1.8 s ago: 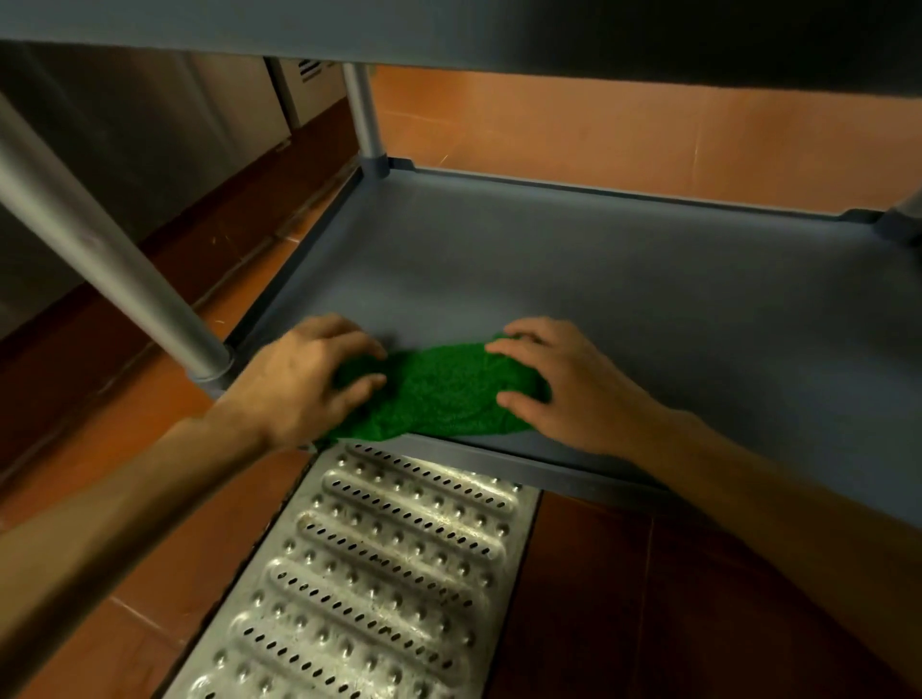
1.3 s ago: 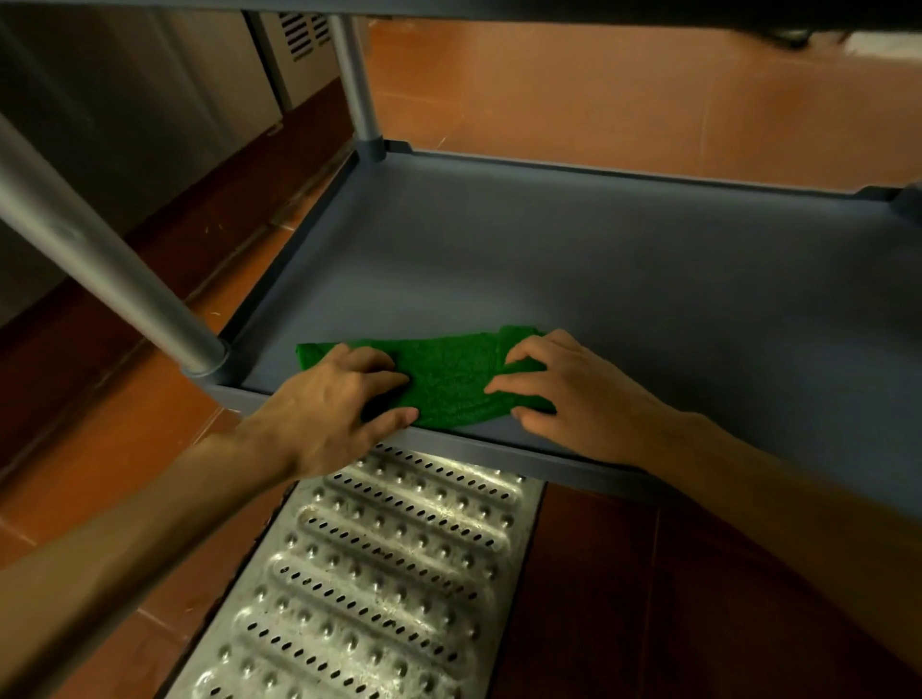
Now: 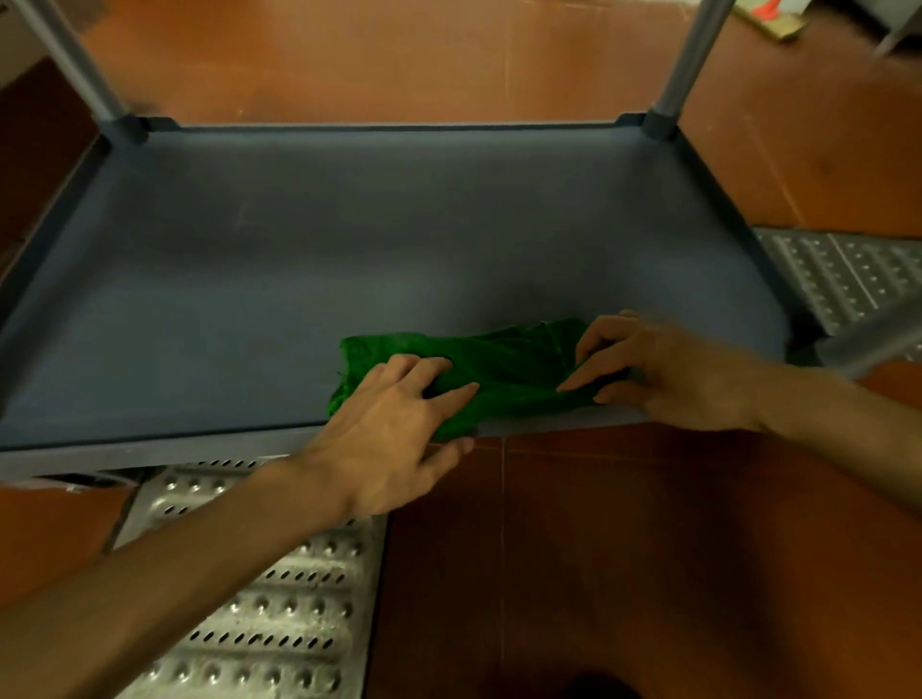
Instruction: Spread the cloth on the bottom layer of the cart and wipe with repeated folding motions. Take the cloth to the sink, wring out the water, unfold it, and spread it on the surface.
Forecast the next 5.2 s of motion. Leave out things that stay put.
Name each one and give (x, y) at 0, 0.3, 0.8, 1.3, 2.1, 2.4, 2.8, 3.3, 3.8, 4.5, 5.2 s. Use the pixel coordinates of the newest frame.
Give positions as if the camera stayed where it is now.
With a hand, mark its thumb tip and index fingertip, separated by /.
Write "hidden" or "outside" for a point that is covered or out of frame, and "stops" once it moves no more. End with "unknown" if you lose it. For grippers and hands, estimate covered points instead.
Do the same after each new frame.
green cloth: (475, 375) (531, 368) (636, 360) (676, 358) (506, 381) hidden hidden hidden hidden hidden hidden
left hand: (477, 438)/(476, 375) (526, 443)/(543, 365) (630, 431)/(647, 362) (665, 448)/(703, 364) (523, 493)/(443, 386) unknown
right hand: (593, 401)/(560, 394) (659, 399)/(622, 394) (768, 392)/(719, 379) (806, 385)/(764, 365) (651, 296)/(613, 230) unknown

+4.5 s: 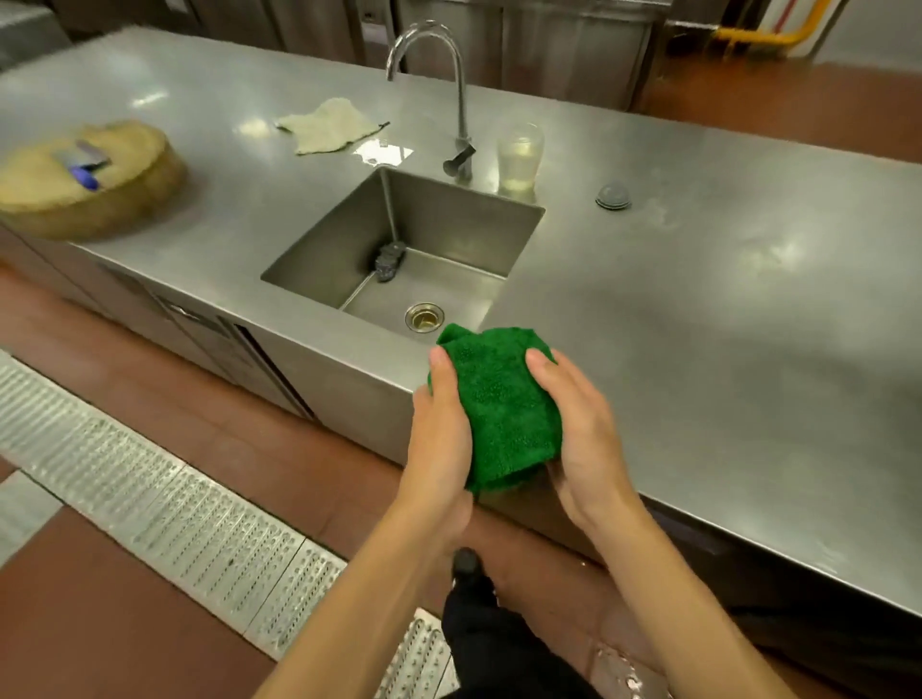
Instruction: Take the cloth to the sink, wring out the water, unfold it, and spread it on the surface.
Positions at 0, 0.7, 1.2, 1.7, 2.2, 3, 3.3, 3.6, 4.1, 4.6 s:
green cloth: (498, 404) (387, 154) (354, 89) (359, 114) (359, 152) (365, 150) (372, 149) (373, 148) (380, 152) (365, 163)
left hand: (439, 336)/(480, 358) (378, 93)/(404, 135) (360, 64)/(358, 79) (368, 98)/(351, 102) (354, 112)/(362, 133) (372, 194)/(392, 139) (377, 151)/(377, 136) (378, 158)/(386, 114) (374, 190)/(393, 124) (373, 172)/(395, 149)
right hand: (521, 360)/(506, 347) (373, 113)/(379, 117) (358, 54)/(359, 84) (368, 90)/(367, 111) (361, 122)/(386, 148) (349, 88)/(369, 110) (384, 89)/(394, 89) (338, 101)/(389, 111) (381, 123)/(385, 130) (411, 171)/(361, 102)

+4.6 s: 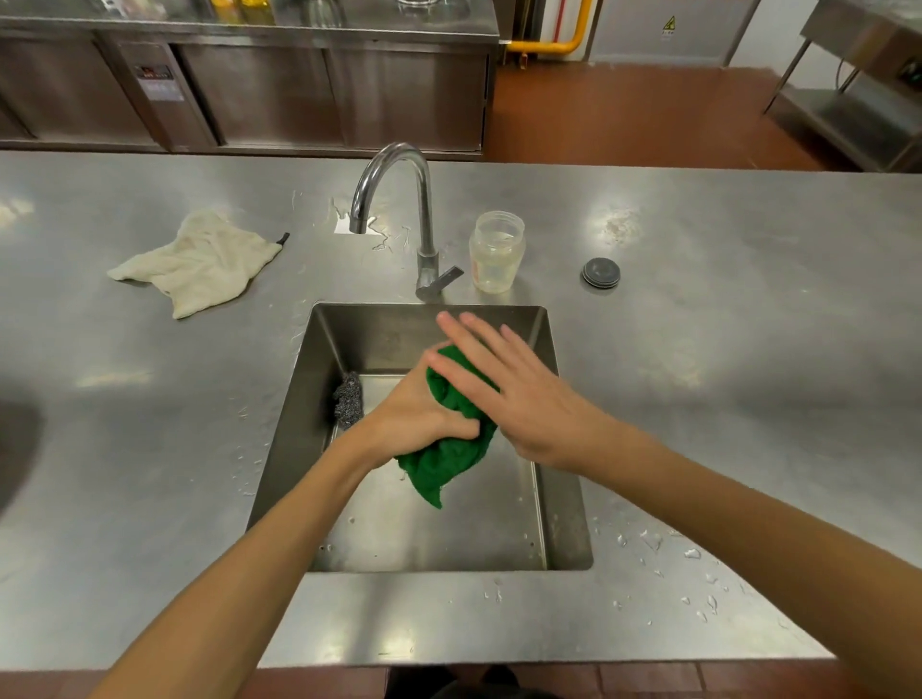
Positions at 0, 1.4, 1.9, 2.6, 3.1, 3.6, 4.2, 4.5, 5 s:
green cloth: (452, 418) (457, 370) (445, 387) (465, 370) (458, 424) (436, 489) (290, 580) (119, 598) (18, 496)
left hand: (474, 431)/(477, 375) (459, 401)/(440, 389) (457, 432)/(450, 408) (457, 388)/(452, 374) (475, 449)/(444, 406) (418, 489)/(414, 508) (238, 528)/(284, 504) (65, 550)/(111, 535) outside
right hand: (515, 400)/(436, 344) (463, 401)/(462, 352) (474, 385)/(454, 319) (483, 399)/(487, 393) (475, 471)/(471, 388) (495, 432)/(473, 417) (322, 528)/(313, 510) (238, 528)/(189, 450) (60, 443)/(127, 398)

